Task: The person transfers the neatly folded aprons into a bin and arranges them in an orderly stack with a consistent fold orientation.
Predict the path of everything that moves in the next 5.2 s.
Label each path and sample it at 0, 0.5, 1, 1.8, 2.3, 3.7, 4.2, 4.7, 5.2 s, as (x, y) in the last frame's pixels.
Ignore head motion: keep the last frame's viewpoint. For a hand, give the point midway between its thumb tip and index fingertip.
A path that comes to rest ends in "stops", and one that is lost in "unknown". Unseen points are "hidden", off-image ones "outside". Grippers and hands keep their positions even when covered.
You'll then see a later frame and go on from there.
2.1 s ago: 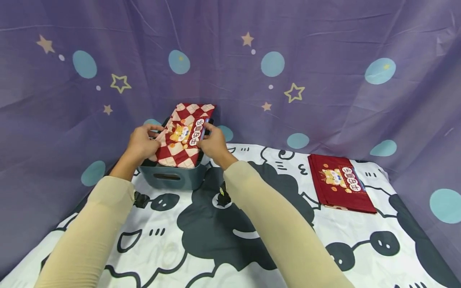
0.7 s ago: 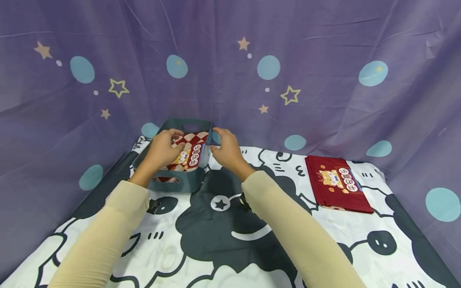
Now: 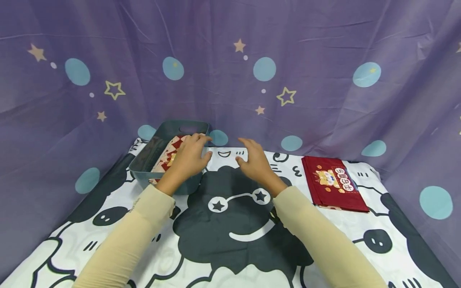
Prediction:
left hand: (206, 146) (223, 151) (241, 157) (270, 165) (286, 170) (311, 188) (312, 190) (313, 189) (312, 185)
right hand: (231, 147) (254, 153) (279, 158) (324, 166) (344, 170) (346, 190) (347, 189) (347, 185) (346, 180)

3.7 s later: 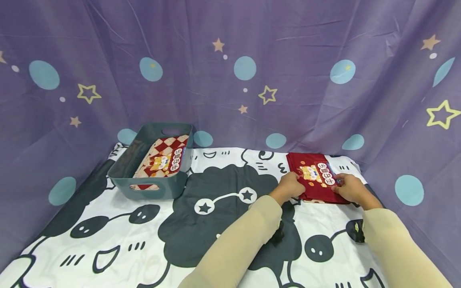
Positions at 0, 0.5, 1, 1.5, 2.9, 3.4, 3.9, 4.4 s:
solid red folded apron with cartoon print: (316, 178) (316, 178) (316, 177) (314, 173) (287, 161) (277, 162) (268, 162) (258, 163)
left hand: (296, 184) (297, 186) (298, 185) (296, 181) (267, 168) (258, 168) (248, 169) (239, 170)
right hand: (328, 184) (329, 183) (329, 179) (328, 174) (300, 165) (290, 166) (280, 166) (270, 167)

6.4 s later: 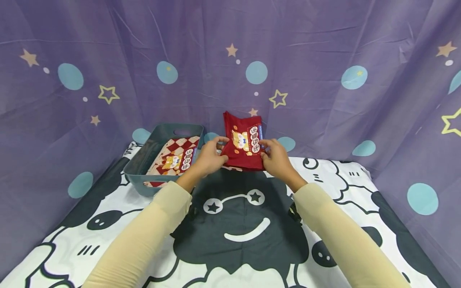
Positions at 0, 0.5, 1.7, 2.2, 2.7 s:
solid red folded apron with cartoon print: (243, 142) (234, 133) (194, 133) (182, 136) (174, 138)
left hand: (223, 149) (211, 139) (167, 140) (153, 143) (144, 146)
right hand: (255, 147) (245, 138) (206, 137) (192, 140) (183, 143)

